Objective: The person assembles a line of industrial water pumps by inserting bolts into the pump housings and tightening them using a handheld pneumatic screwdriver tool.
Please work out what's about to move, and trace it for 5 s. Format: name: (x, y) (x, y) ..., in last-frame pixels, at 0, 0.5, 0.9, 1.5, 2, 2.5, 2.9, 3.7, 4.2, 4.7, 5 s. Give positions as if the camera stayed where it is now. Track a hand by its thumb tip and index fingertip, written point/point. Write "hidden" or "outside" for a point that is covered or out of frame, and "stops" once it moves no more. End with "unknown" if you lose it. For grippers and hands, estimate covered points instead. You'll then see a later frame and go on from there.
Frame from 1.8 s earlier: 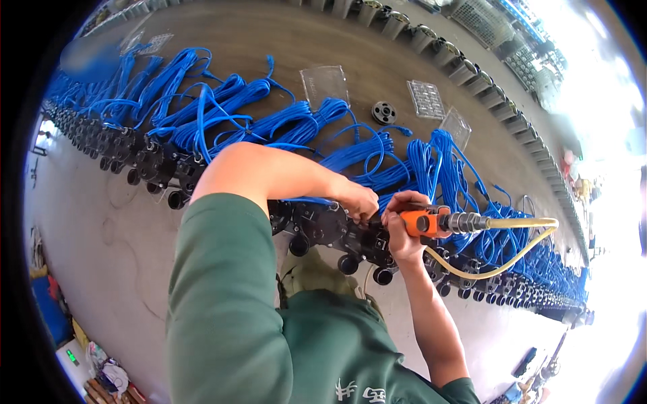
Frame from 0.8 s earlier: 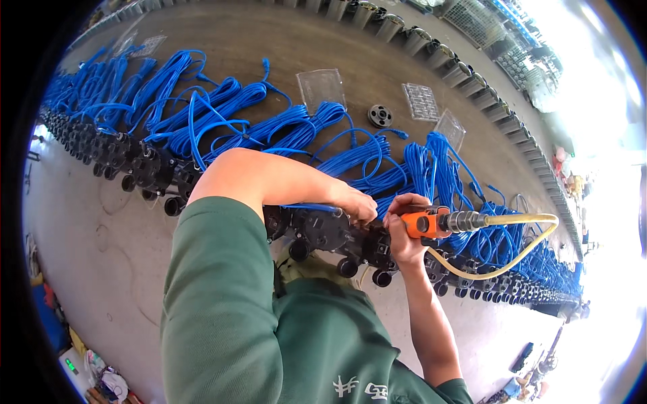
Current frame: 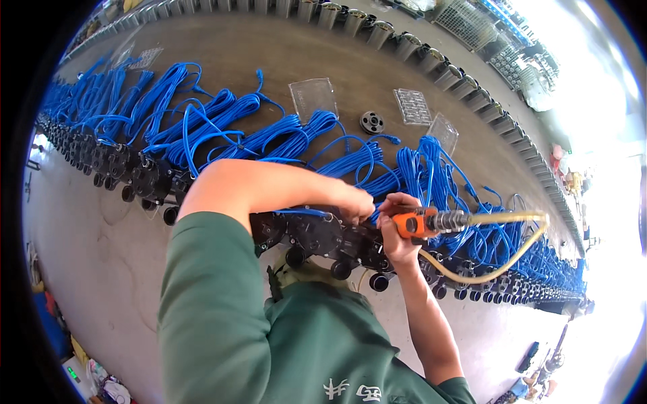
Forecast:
orange pneumatic screwdriver with yellow air hose: (414, 223) (522, 336) (474, 319) (462, 294) (442, 269) (420, 262) (421, 261) (431, 259) (400, 243) (467, 231) (435, 227)
left hand: (355, 223)/(351, 220) (362, 274)/(368, 276) (368, 255)/(374, 254) (369, 258)/(373, 256) (362, 257)/(369, 258) (366, 258)/(339, 231) (363, 257)/(340, 232) (369, 255)/(344, 232) (373, 256)/(346, 232) (362, 253)/(341, 236) (362, 252)/(343, 244)
right hand: (383, 217)/(390, 200) (509, 323)/(533, 303) (453, 307)/(468, 290) (435, 283)/(446, 267) (411, 267)/(415, 254) (397, 267)/(397, 260) (398, 266)/(397, 256) (400, 262)/(402, 247) (368, 249)/(370, 238) (438, 230)/(444, 224) (418, 226)/(420, 223)

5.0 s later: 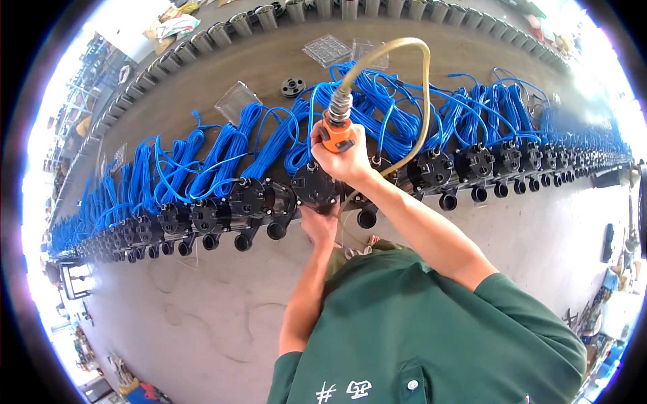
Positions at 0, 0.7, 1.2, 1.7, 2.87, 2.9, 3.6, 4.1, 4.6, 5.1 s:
orange pneumatic screwdriver with yellow air hose: (339, 134) (335, 136) (306, 168) (302, 128) (327, 162) (332, 169) (357, 177) (381, 208) (572, 251) (466, 196)
left hand: (335, 198)/(312, 199) (337, 197)/(313, 201) (345, 199)/(307, 189) (344, 198)/(300, 177) (346, 203)/(311, 174) (346, 202)/(310, 174) (346, 200)/(309, 174) (343, 204)/(308, 177) (326, 200)/(292, 196) (354, 200)/(352, 197)
right hand: (317, 144)/(318, 139) (309, 146)/(303, 128) (287, 187)/(278, 177) (287, 144)/(276, 128) (304, 171)/(293, 143) (313, 180)/(301, 153) (334, 190)/(329, 172) (353, 194)/(360, 153) (552, 234)/(567, 203) (423, 201)/(421, 172)

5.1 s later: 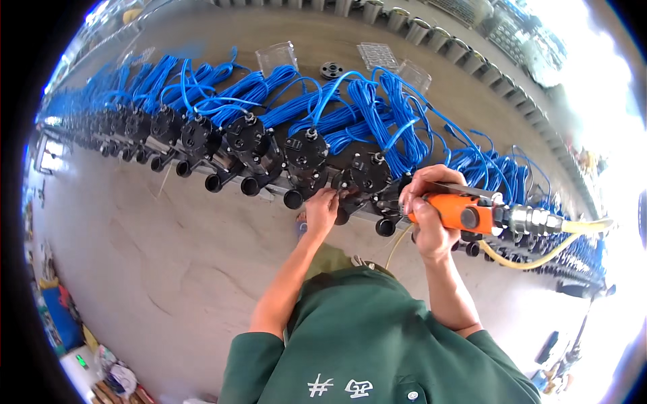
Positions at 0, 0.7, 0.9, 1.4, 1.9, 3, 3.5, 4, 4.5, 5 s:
orange pneumatic screwdriver with yellow air hose: (457, 212) (385, 162) (433, 168) (464, 203) (474, 188) (442, 159) (452, 138) (400, 144) (399, 130) (402, 135)
left hand: (336, 194)/(336, 191) (338, 199)/(337, 192) (329, 197)/(329, 189) (348, 152)/(344, 149) (363, 183)/(363, 183) (367, 189)/(368, 190) (341, 177)/(342, 176) (350, 172)/(348, 173) (354, 175)/(355, 176) (351, 180)/(355, 183)
right hand: (415, 201)/(425, 173) (353, 167)/(351, 148) (391, 164)/(397, 138) (430, 187)/(441, 175) (438, 178)/(458, 173) (419, 151)/(431, 152) (425, 137)/(443, 133) (373, 141)/(381, 123) (369, 128)/(384, 123) (374, 135)/(384, 122)

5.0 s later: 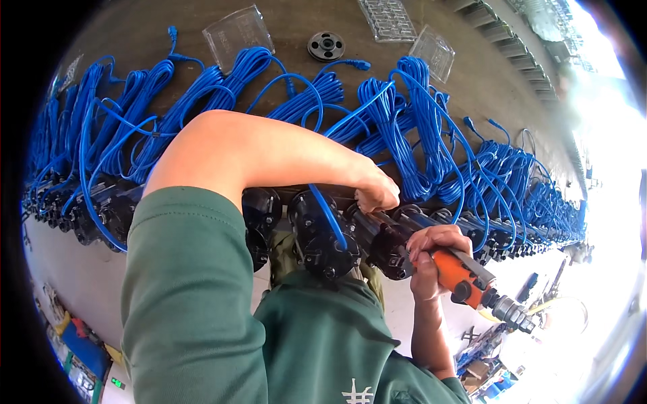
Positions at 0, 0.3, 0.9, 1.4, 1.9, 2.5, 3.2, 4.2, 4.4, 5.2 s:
orange pneumatic screwdriver with yellow air hose: (458, 276) (455, 274) (450, 268) (484, 297) (502, 361) (486, 320) (459, 290) (504, 248) (468, 237) (447, 274)
left hand: (361, 205)/(365, 206) (363, 204)/(366, 204) (366, 208)/(369, 206) (391, 173)/(387, 167) (378, 248)/(389, 247) (380, 230)/(385, 231) (375, 239)/(344, 233) (371, 233)/(351, 222) (372, 231)/(348, 222) (373, 231)/(346, 213)
right hand: (421, 251)/(438, 238) (420, 250)/(435, 238) (411, 247)/(425, 231) (445, 277)/(467, 257) (487, 348)/(509, 337) (464, 309)/(475, 296) (424, 289)/(429, 275) (471, 252)/(479, 244) (447, 244)/(452, 237) (415, 277)/(422, 269)

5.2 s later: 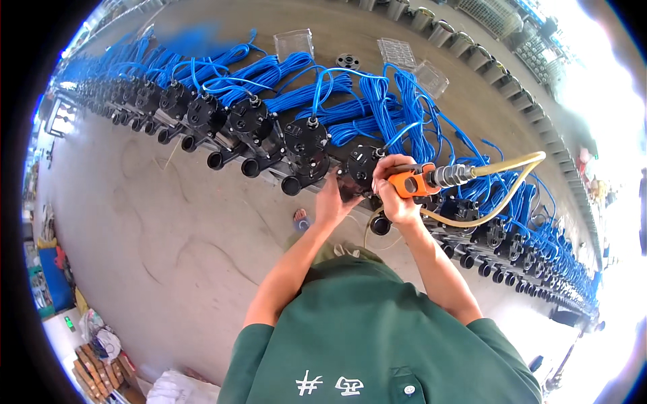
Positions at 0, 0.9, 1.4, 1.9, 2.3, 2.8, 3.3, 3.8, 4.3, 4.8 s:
orange pneumatic screwdriver with yellow air hose: (412, 182) (405, 124) (596, 276) (485, 215) (436, 195) (490, 215) (492, 227) (498, 218) (495, 199) (487, 200)
left hand: (361, 198)/(339, 170) (371, 204)/(359, 160) (371, 221)/(367, 210) (375, 205)/(374, 204) (377, 209)/(376, 206) (413, 154)/(408, 151) (410, 187)/(411, 187) (403, 193)/(402, 197) (406, 198)/(408, 202) (407, 195)/(407, 197)
right hand: (380, 181)/(384, 165) (375, 121)/(381, 108) (582, 245)/(602, 219) (453, 210)/(462, 192) (409, 196)/(410, 178) (460, 204)/(468, 190) (462, 205)/(474, 195) (466, 202)/(483, 192) (470, 181)/(480, 182) (461, 182)/(470, 175)

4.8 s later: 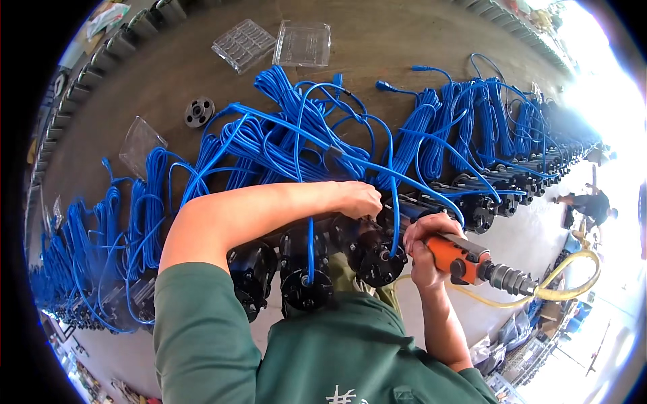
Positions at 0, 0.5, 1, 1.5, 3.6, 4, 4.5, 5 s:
orange pneumatic screwdriver with yellow air hose: (457, 258) (480, 292) (407, 290) (492, 337) (450, 292) (384, 277) (451, 219) (433, 232)
left hand: (362, 214)/(363, 214) (335, 229)/(332, 223) (337, 226)/(337, 222) (338, 181)/(330, 172) (376, 243)/(328, 246) (372, 233)/(330, 231) (362, 241)/(329, 235) (365, 238)/(337, 239)
right hand: (414, 240)/(424, 224) (440, 272)/(456, 246) (364, 270)/(367, 261) (441, 319)/(461, 303) (406, 301)/(400, 291) (356, 294)/(349, 291) (413, 239)/(415, 233) (405, 248)/(400, 243)

